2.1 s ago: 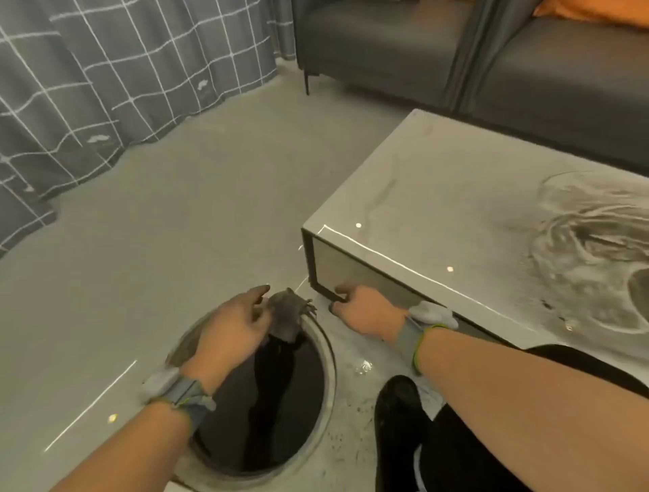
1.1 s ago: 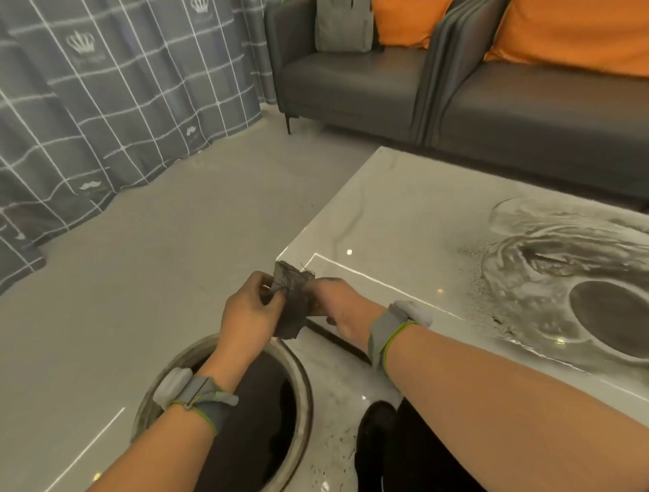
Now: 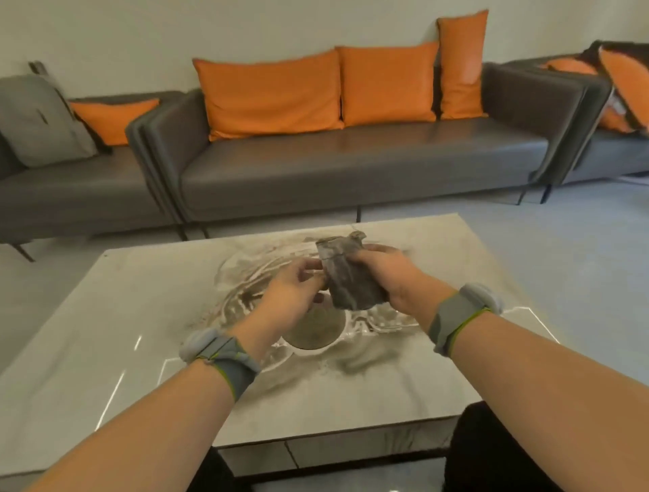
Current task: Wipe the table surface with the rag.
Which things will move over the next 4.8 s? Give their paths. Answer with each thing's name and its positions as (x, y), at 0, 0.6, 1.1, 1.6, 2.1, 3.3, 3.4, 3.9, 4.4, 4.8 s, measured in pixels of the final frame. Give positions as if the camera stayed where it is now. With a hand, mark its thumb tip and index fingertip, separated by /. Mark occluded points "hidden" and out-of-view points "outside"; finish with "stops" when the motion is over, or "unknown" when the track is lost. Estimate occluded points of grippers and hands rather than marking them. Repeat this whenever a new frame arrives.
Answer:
dark gray rag: (349, 272) (354, 230) (354, 222) (345, 264) (389, 226) (434, 274) (412, 277) (373, 318) (410, 311) (330, 371)
round gray-brown disc: (314, 327) (316, 316) (321, 304) (321, 302) (323, 302) (318, 319) stops
left hand: (324, 276)/(327, 270) (330, 324)/(328, 303) (327, 308)/(328, 285) (327, 307)/(330, 287) (331, 306)/(332, 286) (325, 329)/(328, 308) (325, 328)/(327, 310) (325, 327)/(326, 310) (322, 328)/(324, 320) (321, 329)/(322, 322)
right hand: (347, 258)/(346, 258) (360, 229)/(361, 230) (361, 227)/(366, 225) (359, 266)/(347, 259) (400, 227)/(398, 222) (439, 278)/(449, 281) (416, 284)/(424, 284) (388, 322)/(379, 307) (418, 323)/(422, 320) (342, 392)/(342, 368)

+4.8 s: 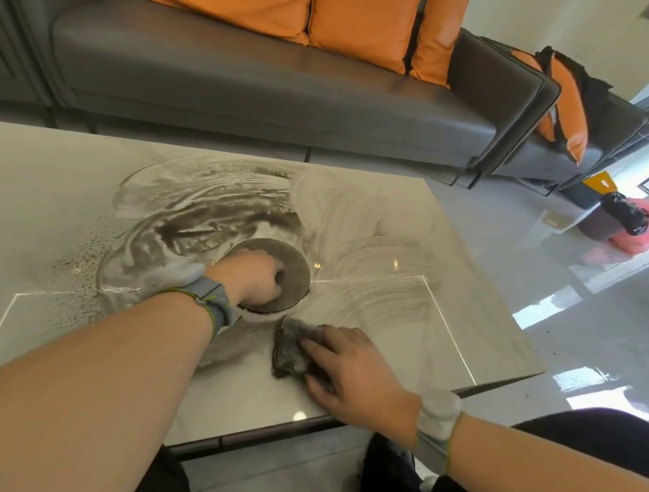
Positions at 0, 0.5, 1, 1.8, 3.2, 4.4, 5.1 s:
dark gray rag: (293, 347) (288, 366) (369, 236) (310, 262) (392, 197) (352, 216) (375, 223)
round gray-brown disc: (266, 275) (260, 283) (261, 282) (263, 281) (278, 266) (291, 261) (288, 262)
left hand: (279, 289)/(277, 279) (270, 294)/(266, 287) (274, 282)/(275, 271) (276, 283)/(272, 272) (301, 264)/(295, 252) (310, 270)/(311, 251) (308, 270)/(309, 248)
right hand: (308, 375)/(305, 343) (315, 381)/(306, 351) (380, 249)/(383, 237) (325, 273)/(311, 253) (406, 204)/(408, 197) (374, 221)/(355, 211) (391, 237)/(381, 226)

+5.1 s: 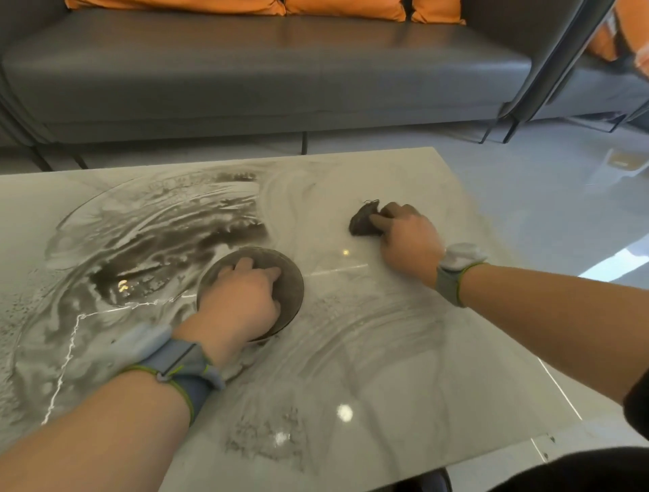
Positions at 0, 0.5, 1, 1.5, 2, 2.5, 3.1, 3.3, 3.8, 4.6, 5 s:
dark gray rag: (366, 220) (364, 252) (422, 191) (399, 271) (351, 375) (435, 240) (398, 308) (360, 308) (413, 261) (426, 187) (334, 212)
round gray-brown disc: (250, 293) (252, 295) (253, 294) (256, 296) (262, 305) (262, 306) (262, 309) (261, 310) (261, 303) (263, 283) (263, 277)
left hand: (275, 301)/(279, 269) (274, 297)/(279, 270) (277, 300)/(279, 276) (280, 303)/(282, 273) (284, 315)/(287, 281) (286, 317)/(290, 281) (286, 319)/(291, 286) (284, 314)/(292, 284) (283, 305)/(292, 280) (284, 292)/(291, 262) (287, 283)/(291, 255)
right hand: (389, 235)/(375, 222) (395, 255)/(373, 241) (440, 205)/(435, 192) (420, 299)/(408, 276) (382, 406)/(362, 373) (460, 250)/(440, 230) (415, 338)/(412, 314) (389, 326)/(368, 307) (433, 262)/(436, 235) (429, 196)/(432, 189) (352, 222)/(333, 211)

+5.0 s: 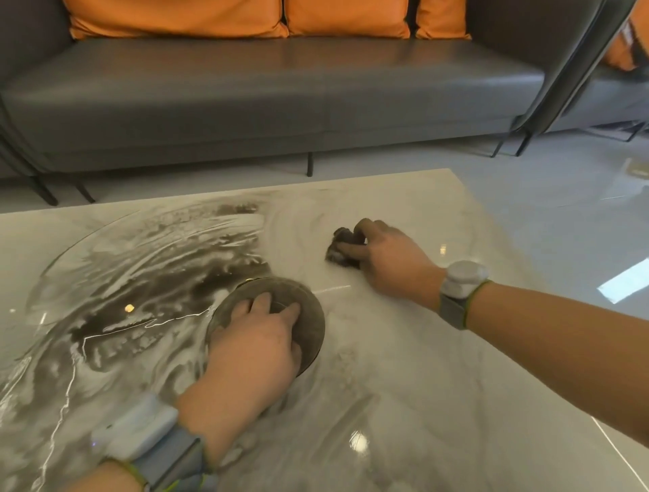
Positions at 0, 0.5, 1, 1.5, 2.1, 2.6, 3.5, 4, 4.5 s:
dark gray rag: (344, 248) (390, 185) (361, 206) (430, 252) (463, 211) (341, 250) (360, 431) (354, 424) (363, 418)
round gray-brown disc: (267, 331) (269, 330) (274, 328) (276, 336) (283, 335) (280, 338) (254, 414) (253, 417) (229, 360)
left hand: (294, 338)/(298, 302) (289, 337)/(297, 295) (293, 336)/(300, 297) (297, 344)/(303, 305) (307, 341)/(311, 300) (297, 353)/(306, 312) (324, 452)/(300, 408) (309, 425)/(288, 442) (211, 363)/(195, 371)
right hand: (364, 258)/(343, 246) (396, 192)/(404, 189) (381, 218)/(354, 213) (445, 268)/(416, 255) (467, 224)/(475, 221) (362, 270)/(331, 255) (387, 465)/(354, 429) (372, 451)/(352, 405) (366, 436)/(375, 395)

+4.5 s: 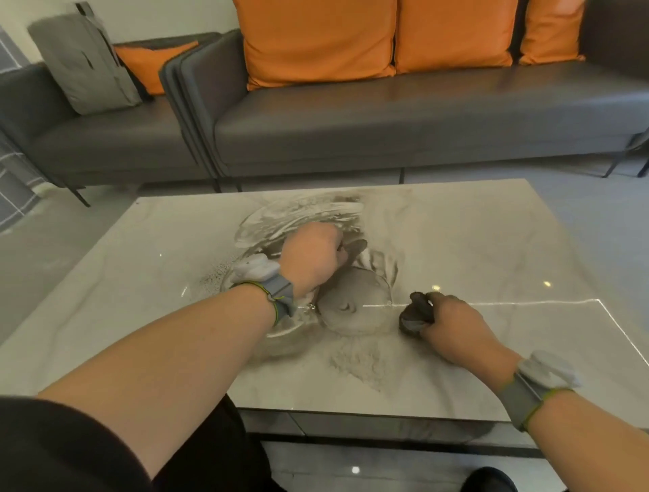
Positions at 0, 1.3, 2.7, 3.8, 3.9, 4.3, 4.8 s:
dark gray rag: (416, 314) (403, 299) (374, 345) (460, 319) (436, 309) (372, 344) (384, 394)
round gray-brown disc: (347, 252) (406, 366) stops
left hand: (339, 250)/(330, 255) (360, 343)/(365, 353) (361, 349)/(359, 356) (360, 346)/(356, 351) stops
right hand: (416, 321)/(426, 306) (407, 307)/(414, 300) (383, 359)/(378, 338) (474, 328)/(471, 314) (450, 317)/(445, 304) (385, 353)/(379, 342) (409, 397)/(383, 387)

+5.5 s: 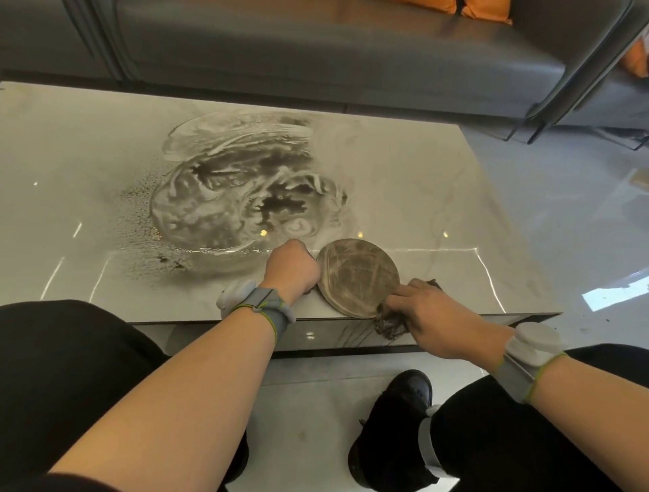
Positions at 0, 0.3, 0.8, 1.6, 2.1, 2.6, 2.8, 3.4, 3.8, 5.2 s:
dark gray rag: (392, 320) (394, 260) (383, 268) (341, 291) (370, 250) (350, 313) (376, 285) (344, 305) (363, 234) (426, 280)
left hand: (311, 265)/(310, 265) (310, 267)/(311, 269) (310, 265)/(308, 272) (310, 268)/(310, 271) (310, 269)/(312, 272) (310, 267)/(309, 270) (309, 268)/(310, 272) (308, 268)/(309, 273) (309, 267)/(310, 272) (323, 264)/(322, 275)
right hand: (406, 316)/(385, 315) (409, 267)/(396, 254) (394, 277)/(390, 267) (345, 297)/(346, 293) (376, 258)/(376, 255) (364, 318)/(346, 303) (378, 289)/(369, 279) (346, 313)/(344, 306) (375, 244)/(375, 234) (444, 289)/(426, 273)

